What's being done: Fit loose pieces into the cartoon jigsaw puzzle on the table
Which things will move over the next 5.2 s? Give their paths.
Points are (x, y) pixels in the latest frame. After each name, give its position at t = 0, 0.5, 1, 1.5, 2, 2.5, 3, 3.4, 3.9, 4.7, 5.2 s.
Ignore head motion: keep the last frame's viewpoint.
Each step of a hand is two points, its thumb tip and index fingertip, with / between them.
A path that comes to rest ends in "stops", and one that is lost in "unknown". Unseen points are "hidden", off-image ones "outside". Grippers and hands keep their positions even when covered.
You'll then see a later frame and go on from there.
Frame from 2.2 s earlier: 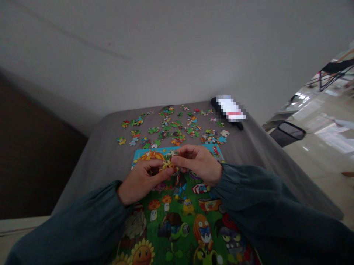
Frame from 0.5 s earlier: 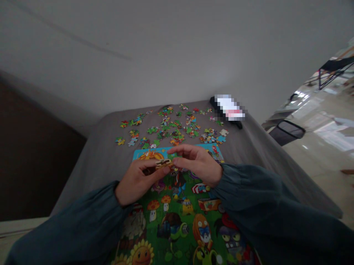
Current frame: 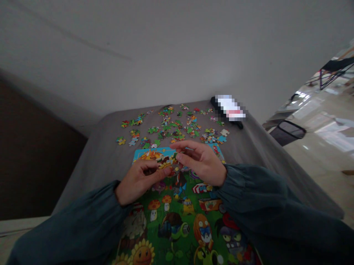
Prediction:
joined sunflower puzzle pieces: (169, 161) (169, 163) (169, 164) (169, 168) (168, 170) (169, 170) (170, 165) (170, 163) (170, 163) (170, 165) (169, 168)
left hand: (172, 170)/(163, 186) (176, 174)/(166, 185) (175, 174)/(165, 184) (175, 175)/(168, 184) (176, 180)/(171, 188) (176, 179)/(168, 188) (174, 172)/(166, 184) (172, 169)/(166, 180) (172, 170)/(169, 180) (171, 170)/(173, 169) (169, 172)/(171, 170)
right hand: (176, 156)/(170, 150) (175, 160)/(167, 158) (173, 159)/(170, 163) (171, 167)/(172, 169) (172, 171)/(173, 171) (173, 169)/(173, 171) (175, 165)/(176, 167) (174, 168)/(170, 160) (173, 164)/(170, 158) (173, 168)/(163, 152) (172, 172)/(162, 149)

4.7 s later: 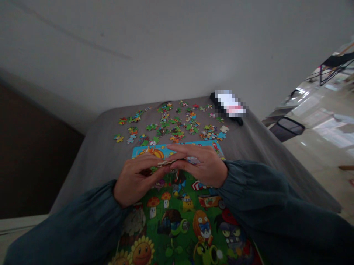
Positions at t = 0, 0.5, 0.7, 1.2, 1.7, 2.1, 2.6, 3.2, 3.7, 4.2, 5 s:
joined sunflower puzzle pieces: (169, 162) (168, 165) (169, 167) (178, 184) (162, 151) (161, 156) (164, 156) (163, 156) (165, 159) (167, 156) (170, 152)
left hand: (169, 168)/(172, 166) (168, 169)/(169, 168) (168, 172)/(170, 171) (178, 185)/(181, 186) (157, 160)/(160, 162) (160, 153)/(159, 160) (163, 156)/(163, 161) (161, 154)/(158, 164) (168, 161)/(167, 163) (170, 164)/(170, 163) (164, 158)/(162, 154)
right hand: (171, 165)/(161, 149) (171, 169)/(160, 146) (176, 151)/(167, 150) (164, 182)/(159, 180) (174, 148)/(178, 147) (168, 166)/(166, 145) (167, 165)/(168, 163) (166, 171)/(169, 151) (164, 173)/(166, 160) (165, 168)/(171, 162) (169, 156)/(171, 160)

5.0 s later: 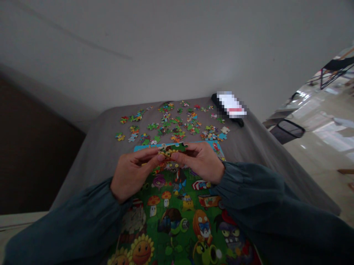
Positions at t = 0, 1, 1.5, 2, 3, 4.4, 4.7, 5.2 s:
joined sunflower puzzle pieces: (171, 151) (174, 149) (170, 164) (160, 207) (138, 256) hidden (142, 254) (142, 254)
left hand: (165, 157)/(163, 153) (170, 160)/(164, 155) (167, 172)/(167, 159) (154, 227)/(164, 197) outside/(138, 222) outside/(155, 250) outside/(139, 252) outside
right hand: (171, 155)/(172, 159) (174, 149)/(175, 154) (172, 166)/(179, 171) (160, 213)/(170, 214) (144, 260)/(144, 235) outside outside (184, 233)/(169, 207)

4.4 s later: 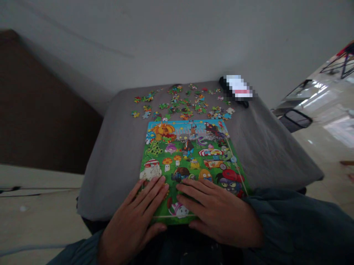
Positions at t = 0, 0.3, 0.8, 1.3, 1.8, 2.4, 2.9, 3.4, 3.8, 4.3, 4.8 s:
white and green puzzle piece: (165, 119) (165, 119) (165, 119) (165, 119) (165, 119) (165, 119) (164, 118) (169, 146) (165, 184) (170, 203) hidden
left hand: (167, 225)/(169, 189) (157, 226)/(158, 188) (237, 254)/(259, 238) (184, 112)/(186, 109) (161, 135)/(157, 116) (159, 122)/(160, 114) (164, 123)/(168, 120) (173, 148)/(182, 147) (164, 186)/(171, 187) (165, 206)/(172, 198) (168, 211)/(177, 201)
right hand: (188, 227)/(176, 201) (193, 225)/(179, 200) (193, 171)/(180, 159) unknown

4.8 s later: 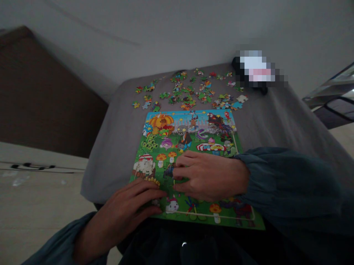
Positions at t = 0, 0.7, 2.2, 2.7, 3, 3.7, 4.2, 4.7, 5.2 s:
left hand: (156, 206)/(165, 196) (169, 202)/(174, 194) (181, 206)/(175, 190) (176, 207)/(173, 190) (174, 206)/(172, 190) (175, 205)/(172, 189) (163, 194)/(165, 185) (165, 194)/(166, 184) (157, 193)/(160, 185)
right hand: (185, 194)/(181, 190) (186, 198)/(182, 192) (187, 202)/(183, 192) (187, 202)/(182, 191) (186, 201)/(180, 191) (188, 206)/(179, 192) (187, 202)/(177, 192) (187, 200)/(176, 192) (185, 204)/(167, 192)

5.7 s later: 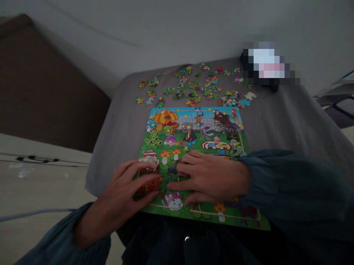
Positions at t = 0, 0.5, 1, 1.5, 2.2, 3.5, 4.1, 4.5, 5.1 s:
white and green puzzle piece: hidden hidden hidden hidden hidden (171, 199) (170, 198) (170, 200) (181, 203)
left hand: (153, 189)/(160, 176) (164, 190)/(171, 184) (187, 214)/(191, 199) (186, 217)/(189, 202) (181, 207)/(184, 206) (178, 239)/(195, 229) (176, 235)/(189, 222) (167, 232)/(182, 224) (186, 239)/(198, 232)
right hand: (184, 208)/(171, 188) (187, 198)/(180, 189) (192, 192)/(189, 193) (193, 193)/(191, 194) (192, 191)/(182, 192) (192, 190)/(178, 191) (193, 189)/(178, 191) (192, 189)/(179, 190) (192, 188)/(176, 189)

